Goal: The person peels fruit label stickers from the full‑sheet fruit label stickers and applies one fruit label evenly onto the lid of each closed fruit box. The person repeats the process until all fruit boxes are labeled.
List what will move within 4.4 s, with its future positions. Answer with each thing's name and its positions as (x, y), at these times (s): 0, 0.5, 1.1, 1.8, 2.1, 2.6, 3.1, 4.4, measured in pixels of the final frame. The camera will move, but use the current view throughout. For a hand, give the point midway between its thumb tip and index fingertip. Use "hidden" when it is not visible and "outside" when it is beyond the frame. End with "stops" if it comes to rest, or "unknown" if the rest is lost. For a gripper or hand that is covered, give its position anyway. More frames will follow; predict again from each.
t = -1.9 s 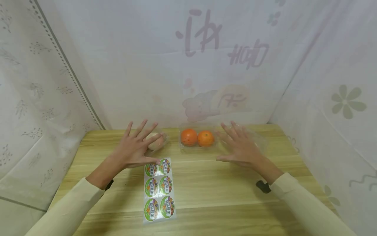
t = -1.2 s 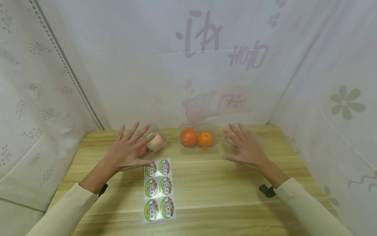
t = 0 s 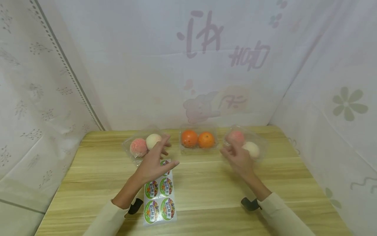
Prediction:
clear plastic box of two oranges: (198, 139) (198, 139) (198, 139) (198, 139) (197, 140) (197, 142) (198, 146) (199, 157)
left hand: (181, 148) (189, 146) (188, 142) (190, 144) (189, 145) (188, 148) (188, 151) (187, 164)
right hand: (230, 144) (221, 145) (221, 143) (220, 143) (220, 144) (220, 147) (221, 151) (225, 164)

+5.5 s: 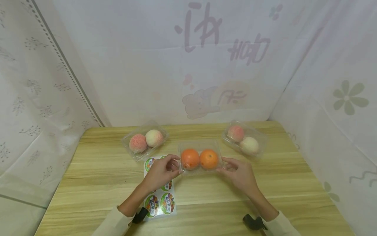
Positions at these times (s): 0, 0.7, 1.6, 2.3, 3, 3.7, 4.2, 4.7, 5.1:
left hand: (187, 166) (177, 170) (150, 174) (154, 170) (155, 174) (155, 174) (154, 168) (157, 169) (158, 169)

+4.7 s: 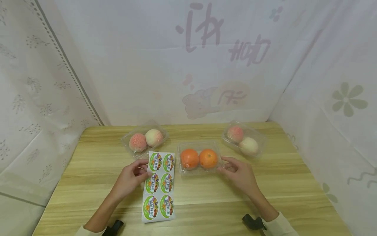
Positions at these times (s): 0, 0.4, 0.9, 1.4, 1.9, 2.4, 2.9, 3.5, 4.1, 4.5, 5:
white sheet of fruit label stickers: (160, 186) (160, 187) (163, 185) (172, 183) (185, 183) (196, 185) stops
round green fruit label sticker: (155, 162) (156, 163) (158, 161) (166, 160) (178, 159) (188, 162) stops
left hand: (157, 169) (158, 168) (160, 167) (169, 164) (182, 163) (192, 165) stops
right hand: (226, 165) (226, 165) (226, 165) (231, 160) (215, 154) (198, 155) stops

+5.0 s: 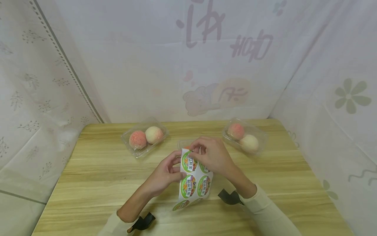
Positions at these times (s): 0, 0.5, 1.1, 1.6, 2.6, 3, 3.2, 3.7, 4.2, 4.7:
white sheet of fruit label stickers: (196, 183) (196, 183) (196, 181) (194, 180) (183, 171) (180, 168) (179, 167) (172, 168) (161, 179) (148, 185)
round green fruit label sticker: (189, 162) (189, 163) (189, 166) (187, 166) (180, 162) (179, 162) (179, 162) (183, 163) (186, 163) (187, 160)
left hand: (194, 165) (195, 165) (191, 159) (188, 160) (176, 157) (170, 156) (167, 157) (156, 159) (138, 166) (123, 172)
right hand: (196, 153) (198, 156) (195, 158) (194, 159) (195, 161) stops

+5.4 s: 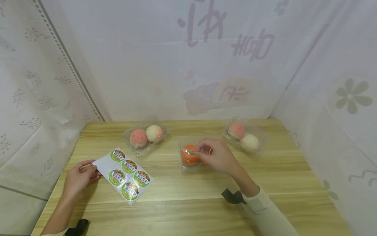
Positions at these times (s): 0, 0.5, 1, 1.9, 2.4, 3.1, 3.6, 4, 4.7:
round green fruit label sticker: (190, 152) (192, 150) (193, 149) (190, 153) (188, 148) (189, 143) (191, 143) (195, 145) (198, 145)
left hand: (100, 164) (100, 158) (143, 146) (194, 153) (190, 147) (189, 143) (190, 148) (192, 147) (196, 148)
right hand: (203, 154) (206, 153) (207, 150) (199, 154) (200, 152) (200, 153) (207, 146) (209, 146) (212, 145)

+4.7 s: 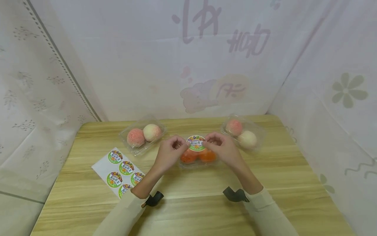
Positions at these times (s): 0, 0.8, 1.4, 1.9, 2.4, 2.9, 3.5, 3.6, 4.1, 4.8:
left hand: (194, 146) (197, 151) (196, 151) (196, 152) (196, 152) (197, 150) (199, 151) (199, 151) (195, 151) (188, 157)
right hand: (210, 143) (211, 145) (210, 147) (210, 147) (208, 146) (206, 148) (208, 150) (208, 150) (214, 150) (224, 153)

